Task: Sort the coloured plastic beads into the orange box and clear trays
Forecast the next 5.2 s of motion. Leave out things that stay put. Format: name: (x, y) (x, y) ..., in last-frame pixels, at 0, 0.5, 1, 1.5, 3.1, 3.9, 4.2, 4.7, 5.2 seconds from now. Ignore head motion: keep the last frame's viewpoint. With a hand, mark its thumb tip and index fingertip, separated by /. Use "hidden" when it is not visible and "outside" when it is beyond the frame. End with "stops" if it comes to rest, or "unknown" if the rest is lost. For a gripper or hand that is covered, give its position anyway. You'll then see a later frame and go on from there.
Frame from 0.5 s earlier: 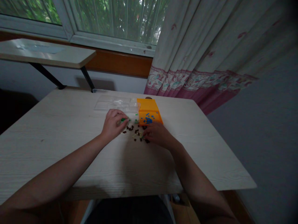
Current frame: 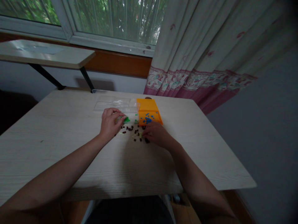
left hand: (125, 117)/(124, 116) (130, 125)/(134, 120) (136, 133)/(136, 129) (136, 130)/(135, 127) (124, 116)/(125, 114) (135, 131)/(138, 126) (135, 131)/(138, 127) (131, 124)/(131, 123) (125, 116)/(125, 116)
right hand: (144, 136)/(142, 136) (142, 131)/(142, 131) (138, 132)/(137, 131) (139, 129)/(136, 131) unknown

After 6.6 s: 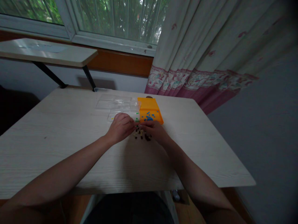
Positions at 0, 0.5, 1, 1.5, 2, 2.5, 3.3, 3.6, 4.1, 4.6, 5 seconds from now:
left hand: (136, 128)/(138, 124) (132, 122)/(133, 120) (127, 117)/(127, 115) (126, 117)/(127, 116) (138, 132)/(141, 127) (135, 128)/(135, 126) (127, 117)/(126, 115) (127, 117)/(127, 116) (127, 117)/(127, 115) (125, 116)/(127, 115) (122, 113)/(125, 112)
right hand: (140, 127)/(137, 127) (151, 121)/(150, 121) (152, 126)/(150, 126) (152, 125)/(151, 126) (144, 128)/(142, 129) (143, 126)/(142, 128) (149, 126)/(150, 127) (148, 127)/(149, 127) (148, 127)/(147, 128) (154, 116)/(153, 118) (158, 114)/(157, 116)

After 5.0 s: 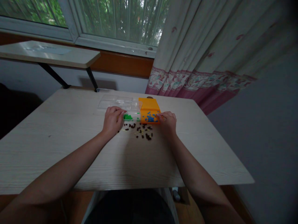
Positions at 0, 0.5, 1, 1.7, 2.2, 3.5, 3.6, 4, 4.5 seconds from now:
orange plastic box: (151, 116) (151, 116) (151, 116) (153, 115) (153, 115) (158, 108) stops
clear box of green beads: (132, 116) (132, 116) (132, 116) (132, 116) (132, 116) (131, 117) (131, 116) (134, 116) (159, 105)
left hand: (123, 113)/(127, 112) (114, 105)/(118, 104) (119, 111)/(121, 106) (120, 112)/(122, 106) (120, 112)/(123, 107) (118, 111)/(120, 105) (118, 111)/(119, 104) (118, 110)/(119, 105) (113, 108)/(115, 103)
right hand: (158, 114)/(157, 115) (165, 112)/(163, 112) (158, 108)/(157, 111) (163, 111)/(163, 107) (154, 123)/(152, 114) (135, 120)/(132, 117) (135, 121)/(132, 118) (137, 121)/(135, 113) (160, 109)/(156, 103)

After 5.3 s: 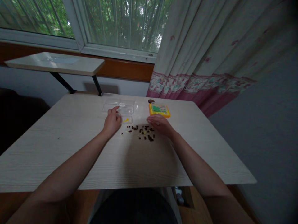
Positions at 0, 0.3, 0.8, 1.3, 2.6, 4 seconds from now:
clear box of yellow beads: (125, 119) (131, 120) (136, 121) (137, 121) (157, 108) (160, 108)
clear hinged plastic box: (126, 107) (126, 107) (126, 107) (126, 107) (136, 113) (140, 116)
left hand: (120, 116)/(119, 107) (127, 118)/(125, 109) (131, 118)/(133, 113) (131, 120)/(137, 117) (133, 121)/(138, 118) (132, 131)/(133, 130)
right hand: (150, 122)/(147, 120) (147, 123)/(144, 122) (143, 120)/(141, 110) (142, 121)/(138, 117) (153, 108)/(150, 102) (149, 121)/(145, 119)

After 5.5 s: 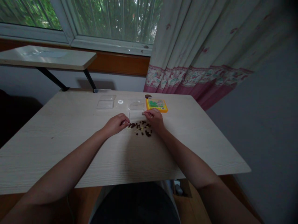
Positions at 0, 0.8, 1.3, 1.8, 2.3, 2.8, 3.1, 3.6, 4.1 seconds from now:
left hand: (130, 124)/(130, 123) (132, 119)/(131, 121) (133, 119)/(132, 122) (131, 118)/(130, 121) (132, 116)/(129, 119) (130, 115)/(128, 113) (130, 115)/(129, 114) (131, 114)/(132, 111) (132, 124)/(132, 122)
right hand: (144, 112)/(144, 114) (135, 122)/(133, 119) (134, 121)/(133, 121) (145, 111)/(143, 112) stops

